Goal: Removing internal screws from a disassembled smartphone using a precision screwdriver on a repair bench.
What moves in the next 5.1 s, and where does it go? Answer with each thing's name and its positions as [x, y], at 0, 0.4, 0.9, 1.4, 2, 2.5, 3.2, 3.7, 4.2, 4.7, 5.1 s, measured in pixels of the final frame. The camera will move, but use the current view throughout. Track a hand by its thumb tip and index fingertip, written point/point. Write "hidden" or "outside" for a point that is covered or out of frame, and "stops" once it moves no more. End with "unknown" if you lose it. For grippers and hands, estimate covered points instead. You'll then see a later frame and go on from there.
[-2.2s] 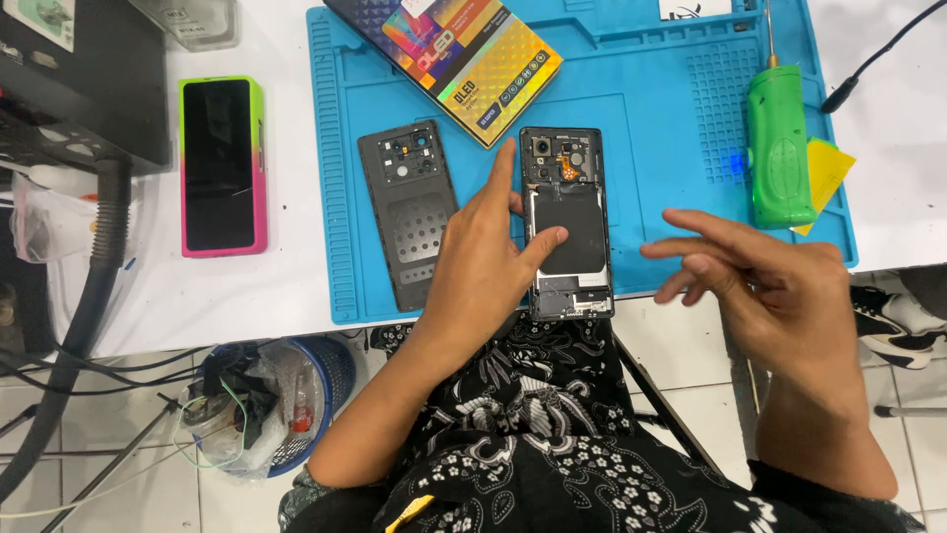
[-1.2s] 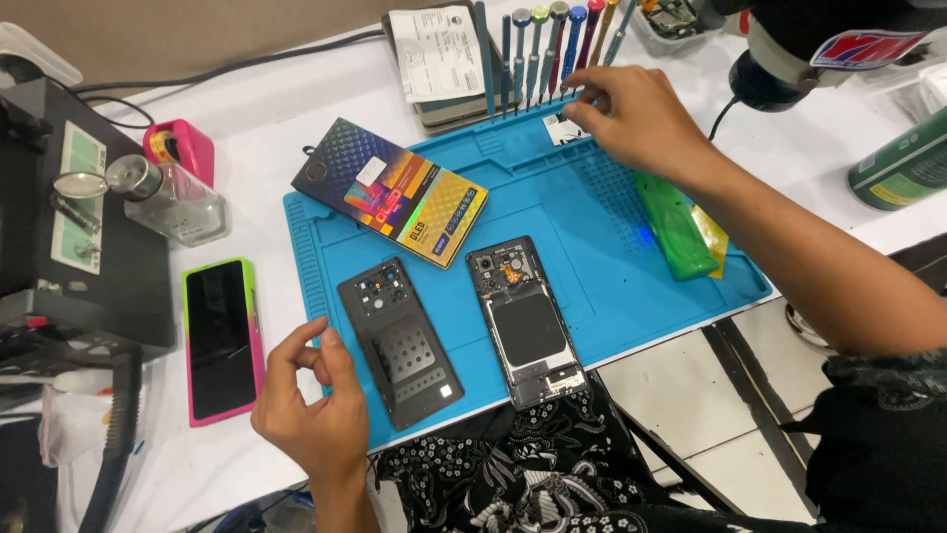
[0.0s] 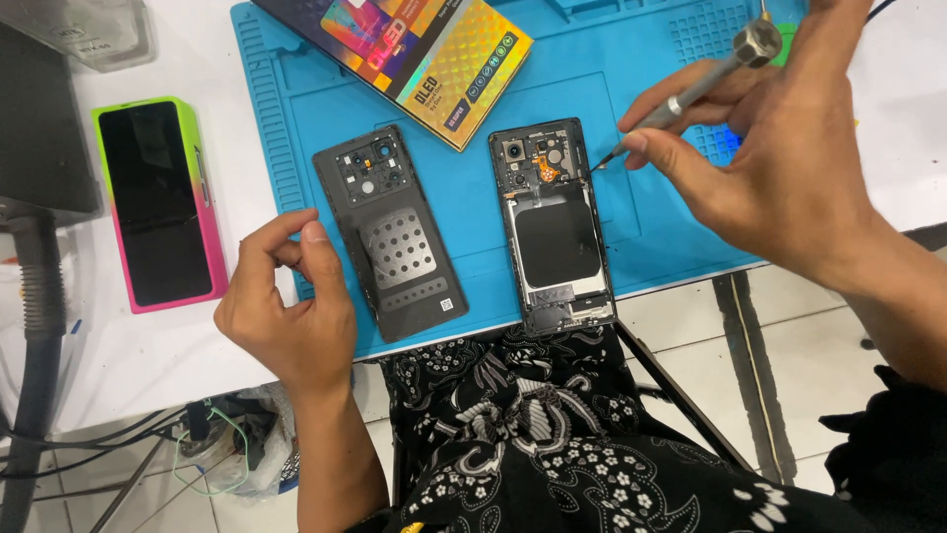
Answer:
silver precision screwdriver: [695, 92] [659, 119] [649, 131] [593, 176] [635, 158] [647, 158] [661, 157] [660, 154] [659, 160] [525, 205] [607, 149]
dark gray phone back cover: [391, 232] [391, 232] [391, 235] [401, 239] [410, 246] stops
left hand: [304, 223]/[309, 219] [306, 223]/[311, 219] [362, 211]/[308, 170] [393, 219]/[335, 151] [347, 217]/[320, 146] [349, 222]/[339, 165] [350, 223]/[318, 160] [351, 222]/[319, 159] [361, 226]/[324, 163] [429, 274]/[410, 239] [415, 259]/[410, 243]
right hand: [628, 133]/outside [621, 149]/[652, 67] [597, 168]/[657, 111] [611, 160]/[651, 159] [662, 148]/[635, 148] [673, 157]/[643, 151] [654, 192]/[653, 144] [658, 195]/[648, 137] [674, 161]/[653, 152] [527, 210]/[509, 198] [618, 146]/[611, 137]

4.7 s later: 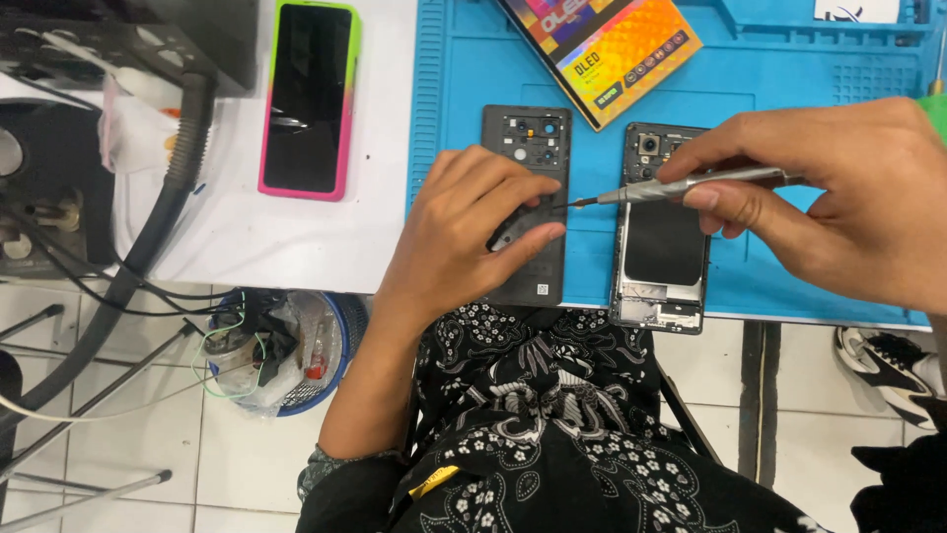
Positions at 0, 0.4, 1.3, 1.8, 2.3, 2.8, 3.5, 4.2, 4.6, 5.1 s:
silver precision screwdriver: [684, 187] [770, 159] [779, 167] [766, 169] [769, 166] [773, 168] [660, 194] [670, 212] [673, 202] [743, 163]
left hand: [564, 229]/[553, 192] [553, 211]/[547, 197] [525, 179]/[528, 172] [524, 178]/[527, 173] [522, 176]/[525, 171] [525, 177]/[528, 173] [564, 227]/[555, 208] [546, 215]/[549, 208] [565, 233]/[552, 232] [549, 217]/[552, 216]
right hand: [687, 192]/[667, 178] [785, 158]/[776, 149] [742, 173]/[785, 157] [787, 177]/[746, 158] [807, 170]/[753, 163] [806, 177]/[760, 157] [672, 204]/[647, 188] [679, 219]/[662, 210] [678, 208]/[665, 201] [757, 158]/[745, 161]

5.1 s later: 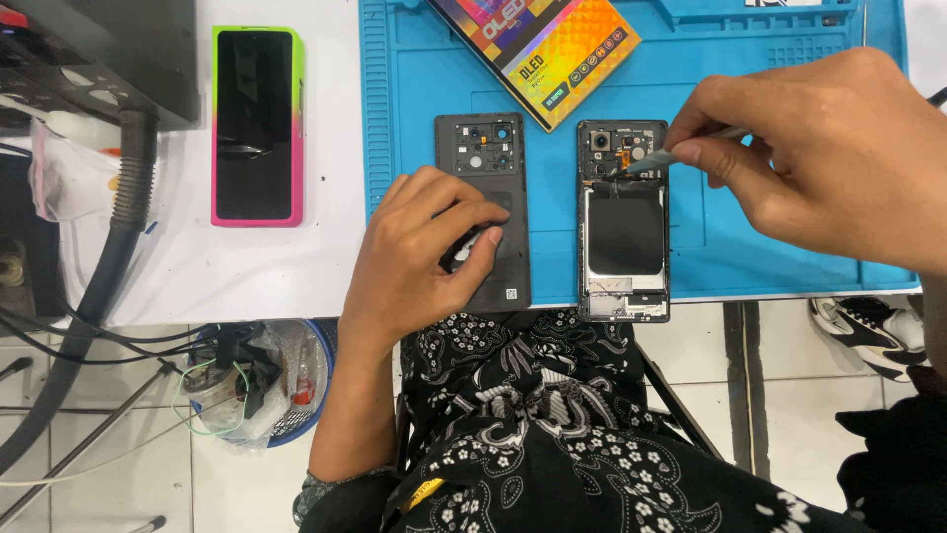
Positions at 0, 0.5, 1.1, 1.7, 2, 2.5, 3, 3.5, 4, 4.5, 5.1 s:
silver precision screwdriver: [681, 151] [670, 148] [653, 157] [667, 148] [671, 150] [669, 159] [668, 159] [665, 160] [674, 151] [665, 154] [594, 195]
left hand: [498, 223]/[500, 221] [434, 181]/[450, 160] [436, 181]/[452, 165] [440, 183]/[454, 168] [441, 182]/[454, 166] [440, 183]/[453, 161] [471, 199]/[476, 173] [468, 197]/[473, 172] [467, 196]/[474, 171] [470, 196]/[474, 172] [506, 230]/[499, 228]
right hand: [693, 145]/[683, 149] [684, 140]/[684, 134] [669, 154]/[657, 147] [707, 145]/[651, 137] [707, 155]/[656, 136] [699, 161]/[670, 144] [707, 153]/[676, 145] [690, 156]/[671, 145] [658, 175]/[674, 141] [693, 151]/[672, 139] [607, 205]/[582, 184]

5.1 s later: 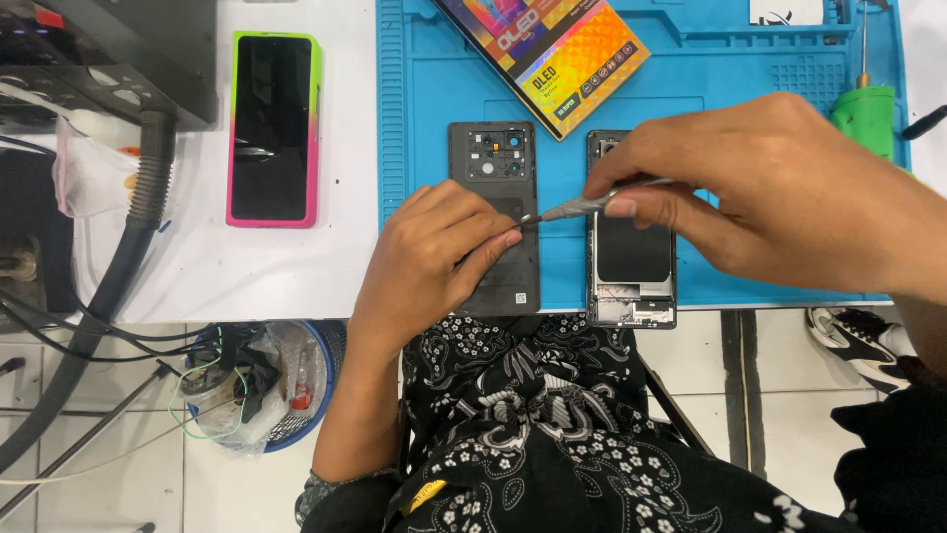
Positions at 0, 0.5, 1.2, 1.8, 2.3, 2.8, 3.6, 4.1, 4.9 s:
silver precision screwdriver: [607, 200] [655, 166] [642, 164] [652, 151] [652, 157] [654, 158] [656, 162] [657, 168] [660, 132]
left hand: [518, 233]/[511, 232] [490, 201]/[495, 194] [466, 190]/[476, 181] [469, 190]/[479, 181] [468, 189]/[478, 180] [467, 188]/[476, 182] [468, 190]/[478, 181] [468, 190]/[478, 181] [507, 221]/[507, 217]
right hand: [619, 210]/[595, 189] [680, 161]/[670, 154] [664, 161]/[652, 154] [631, 181]/[647, 146] [648, 197]/[639, 144] [672, 178]/[636, 144] [677, 187]/[639, 152] [680, 171]/[658, 158] [688, 129]/[675, 120]

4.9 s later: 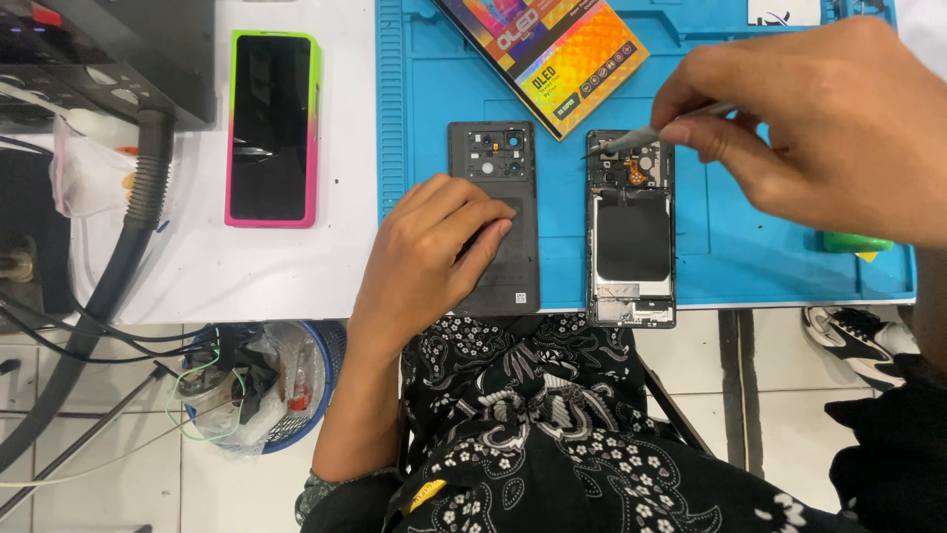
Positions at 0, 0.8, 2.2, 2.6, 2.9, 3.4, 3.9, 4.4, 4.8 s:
silver precision screwdriver: [658, 130] [672, 133] [684, 119] [669, 130] [674, 127] [678, 132] [685, 132] [617, 165] [643, 151]
left hand: [507, 220]/[506, 216] [500, 211]/[499, 210] [498, 209]/[498, 208] [500, 208]/[499, 207] [500, 208]/[499, 207] [498, 208]/[498, 207] [498, 208]/[498, 207] [512, 221]/[505, 191] [502, 214]/[505, 208]
right hand: [687, 127]/[673, 118] [700, 121]/[687, 121] [663, 139]/[680, 110] [697, 131]/[669, 116] [702, 128]/[666, 115] [692, 132]/[679, 129] [714, 125]/[686, 127] [622, 172]/[595, 158] [643, 155]/[634, 145]

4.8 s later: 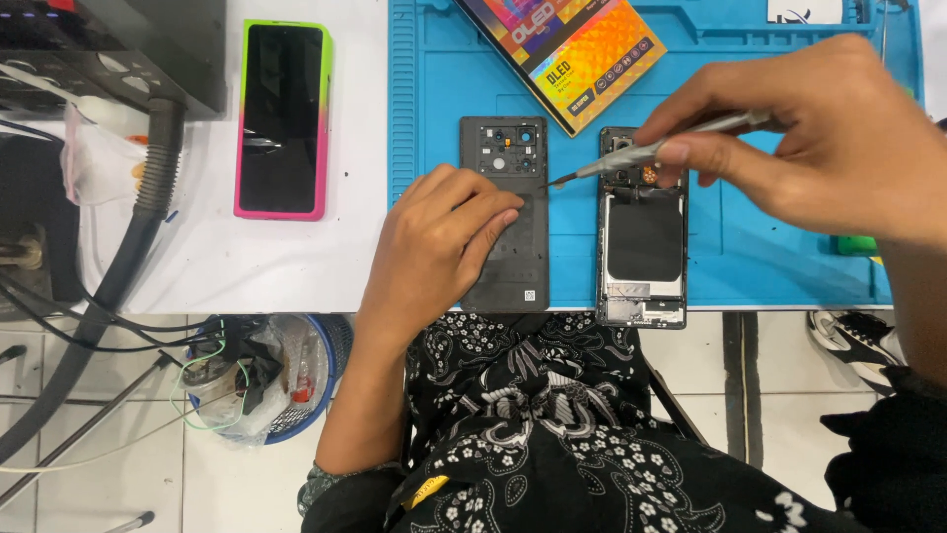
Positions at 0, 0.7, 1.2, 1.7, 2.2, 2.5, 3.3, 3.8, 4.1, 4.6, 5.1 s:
silver precision screwdriver: [658, 148] [655, 163] [637, 177] [655, 156] [708, 116] [642, 128] [561, 157] [724, 111] [782, 93] [696, 126] [684, 123]
tiny dark phone part: hidden hidden hidden hidden hidden [581, 175] [504, 195] hidden hidden hidden hidden
left hand: [513, 210]/[515, 204] [483, 186]/[493, 168] [481, 187]/[492, 171] [482, 186]/[492, 172] [486, 188]/[495, 172] [527, 220]/[506, 191] [493, 199]/[487, 208] [488, 190]/[496, 195] [480, 183]/[491, 187] stops
right hand: [659, 153]/[649, 142] [652, 170]/[642, 155] [645, 182]/[665, 158] [657, 166]/[642, 154] [665, 137]/[697, 147] [586, 165]/[593, 172] [513, 186]/[528, 209] [737, 130]/[703, 89] [771, 118]/[822, 91] [708, 121]/[707, 126] [694, 123]/[692, 127]

